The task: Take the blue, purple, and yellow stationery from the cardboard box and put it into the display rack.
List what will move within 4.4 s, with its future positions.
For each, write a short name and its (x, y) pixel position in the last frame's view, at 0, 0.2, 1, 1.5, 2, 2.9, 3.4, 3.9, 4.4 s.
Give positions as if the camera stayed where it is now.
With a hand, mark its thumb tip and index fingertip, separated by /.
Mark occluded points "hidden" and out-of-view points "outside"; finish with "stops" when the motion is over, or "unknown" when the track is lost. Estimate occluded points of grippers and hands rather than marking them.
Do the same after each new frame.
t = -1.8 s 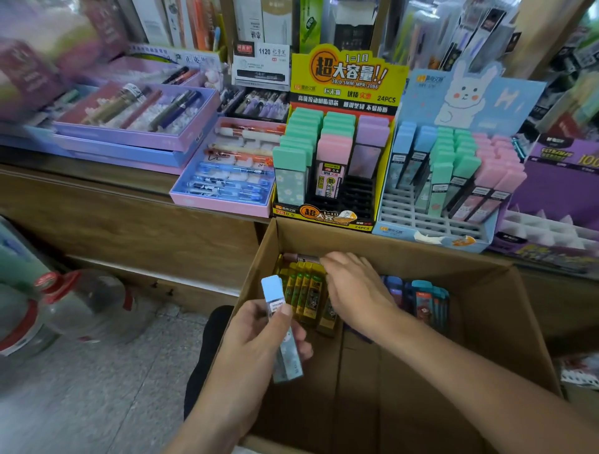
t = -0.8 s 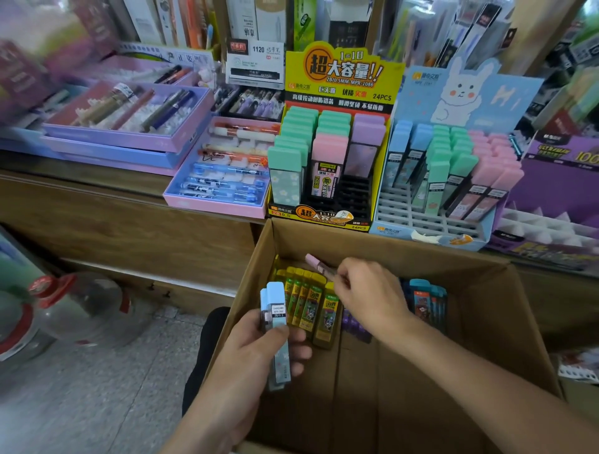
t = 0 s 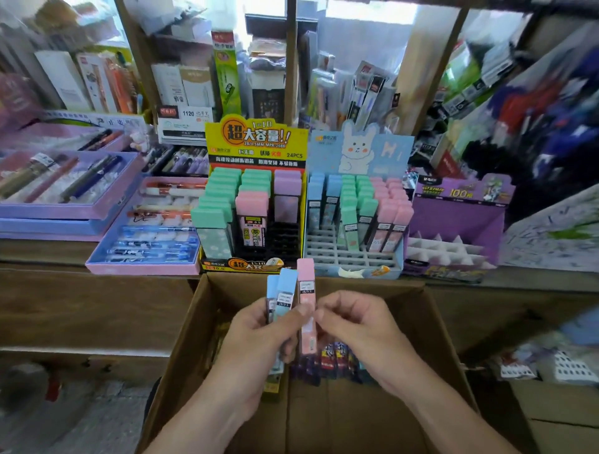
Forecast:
light blue lead case: (284, 309) (288, 311) (293, 328) (290, 328) (289, 330) (300, 326) (321, 245) (330, 196) (330, 201)
light blue lead case: (272, 314) (279, 316) (283, 325) (280, 325) (279, 326) (286, 322) (276, 328) stops
pink lead case: (307, 305) (315, 312) (411, 228) (407, 232) (400, 236) stops
left hand: (305, 303)/(309, 304) (312, 308)/(312, 318) (295, 309)/(308, 313) (292, 307)/(306, 311) (292, 309)/(304, 312) (299, 310)/(314, 301) (281, 302)/(301, 307) stops
right hand: (316, 312)/(309, 315) (325, 301)/(320, 288) (430, 213)/(428, 207) (421, 219)/(418, 213) (410, 224)/(407, 215) (313, 277)/(308, 266) (334, 217)/(331, 207) (337, 174)/(332, 168) (335, 183)/(331, 176)

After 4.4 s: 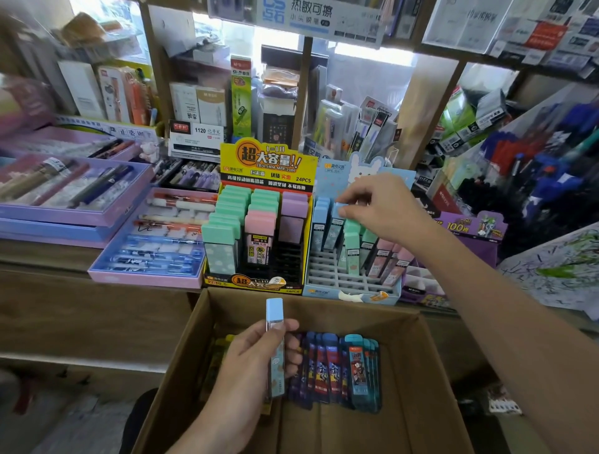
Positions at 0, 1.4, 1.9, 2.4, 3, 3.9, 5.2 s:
light blue lead case: (276, 347) (276, 330) (309, 260) (328, 224) (322, 231) stops
left hand: (281, 322)/(300, 326) (275, 309)/(283, 310) (314, 251)/(327, 249) (329, 216)/(327, 212) (315, 226)/(315, 225) (346, 250)/(338, 244) (328, 285)/(333, 283)
right hand: (341, 209)/(337, 202) (371, 287)/(364, 283) (356, 361)/(356, 361) (358, 359)/(355, 352) (357, 358)/(354, 349) (357, 358)/(355, 346) (369, 345)/(364, 337)

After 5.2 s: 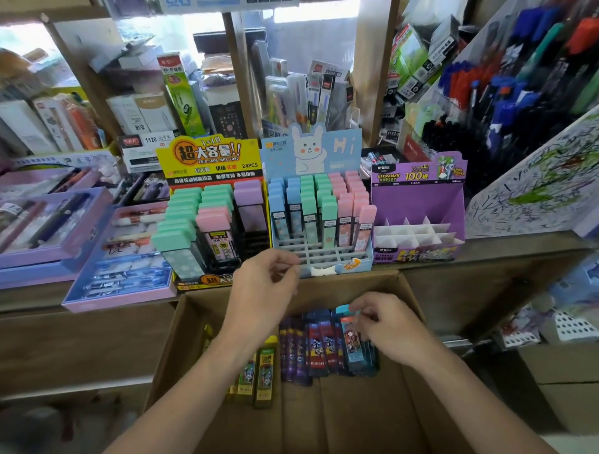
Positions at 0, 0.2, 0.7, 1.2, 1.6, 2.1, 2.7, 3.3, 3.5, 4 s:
teal cartoon lead case: (351, 337) (351, 337) (351, 339) (347, 339) (344, 334) (321, 319) (339, 284) (403, 197) (394, 197) (378, 205)
teal cartoon lead case: (359, 339) (359, 339) (360, 340) (357, 340) (354, 335) (309, 323) (293, 314) (304, 316) stops
left hand: (295, 264)/(298, 261) (302, 316)/(299, 304) (338, 355)/(337, 324) (335, 365)/(337, 332) (335, 344)/(338, 334) (322, 310)/(335, 312) (310, 300)/(314, 296) (302, 299)/(312, 302) stops
right hand: (353, 313)/(347, 306) (363, 309)/(356, 301) (364, 338)/(358, 333) (342, 344)/(355, 335) (338, 339)/(347, 327) (325, 325)/(318, 315) (339, 303)/(343, 292) (411, 207)/(410, 204) (400, 209)/(399, 210) (387, 216)/(387, 218)

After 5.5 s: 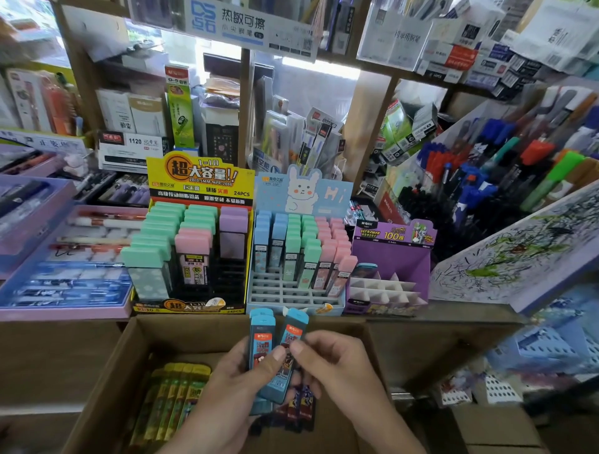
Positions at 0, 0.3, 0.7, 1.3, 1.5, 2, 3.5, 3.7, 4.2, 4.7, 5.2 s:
teal cartoon lead case: (285, 355) (301, 343) (382, 275) (366, 257) stops
teal cartoon lead case: (261, 356) (255, 365) (257, 367) (256, 370) (258, 370) (268, 368) (380, 257) (373, 257) (363, 259) stops
teal cartoon lead case: hidden hidden hidden hidden hidden (257, 351) (259, 362) (259, 362) (263, 361) (270, 359) (279, 365)
left hand: (287, 356)/(285, 338) (269, 350)/(280, 349) (262, 346)/(278, 357) (266, 347)/(280, 355) (267, 348)/(276, 350) (276, 351)/(276, 345) (263, 347)/(280, 351) (265, 348)/(281, 352) (269, 347)/(282, 348) (274, 349)/(279, 344) (285, 359)/(287, 344)
right hand: (291, 343)/(288, 351) (306, 340)/(310, 352) (382, 281)/(381, 277) (365, 270)/(363, 271) (361, 269)/(364, 269) (370, 272)/(377, 272) (385, 261)/(381, 256) (375, 262)/(373, 259) (360, 269)/(366, 276) (351, 293)/(348, 294) (286, 347)/(283, 354)

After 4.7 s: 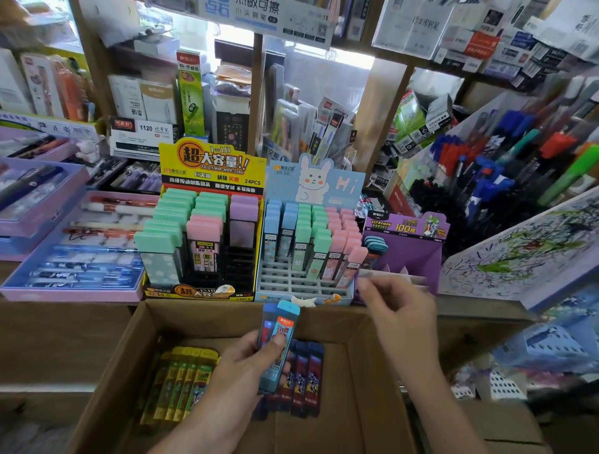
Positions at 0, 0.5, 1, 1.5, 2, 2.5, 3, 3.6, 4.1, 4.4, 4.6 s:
teal cartoon lead case: (279, 346) (288, 352) (375, 283) (390, 248) (384, 251) (374, 256) (376, 268) stops
dark blue and red lead case: (267, 337) (271, 345) (267, 349) (267, 349) (268, 348) (269, 350) (275, 350) (316, 335) (434, 248) (403, 248) (393, 251)
left hand: (283, 336)/(287, 332) (293, 346)/(296, 333) (271, 333)/(289, 339) (271, 333)/(286, 336) (271, 335)/(287, 336) (272, 335)/(288, 338) (286, 342)/(289, 335) (291, 357)/(302, 359) (279, 354)/(284, 354) (276, 352)/(280, 351) (276, 352)/(280, 351)
right hand: (361, 283)/(358, 284) (295, 335)/(292, 341) (382, 285)/(379, 279) (392, 253)/(389, 250) (393, 250)/(388, 250) (373, 267)/(377, 264) (369, 286)/(374, 283) (333, 319)/(332, 315) (455, 239)/(458, 230) (413, 245)/(415, 236) (398, 250)/(400, 243)

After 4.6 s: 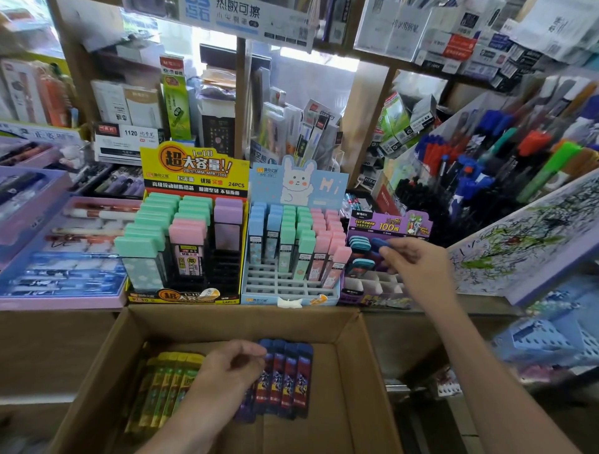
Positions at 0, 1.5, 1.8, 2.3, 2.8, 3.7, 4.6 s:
bunch of dark blue and red lead cases: (284, 378) (280, 378) (278, 379) (275, 378) (275, 384) (272, 375) (269, 362)
left hand: (262, 355)/(266, 353) (255, 365)/(261, 361) (256, 365)/(255, 348) (263, 382)/(259, 358) (264, 383)/(262, 360) (273, 358)/(278, 358) (277, 360)/(276, 347)
right hand: (382, 249)/(384, 242) (302, 364)/(297, 364) (297, 370)/(296, 370) (289, 385)/(290, 366) (283, 386)/(287, 363) (279, 361)/(273, 355) (407, 278)/(409, 265)

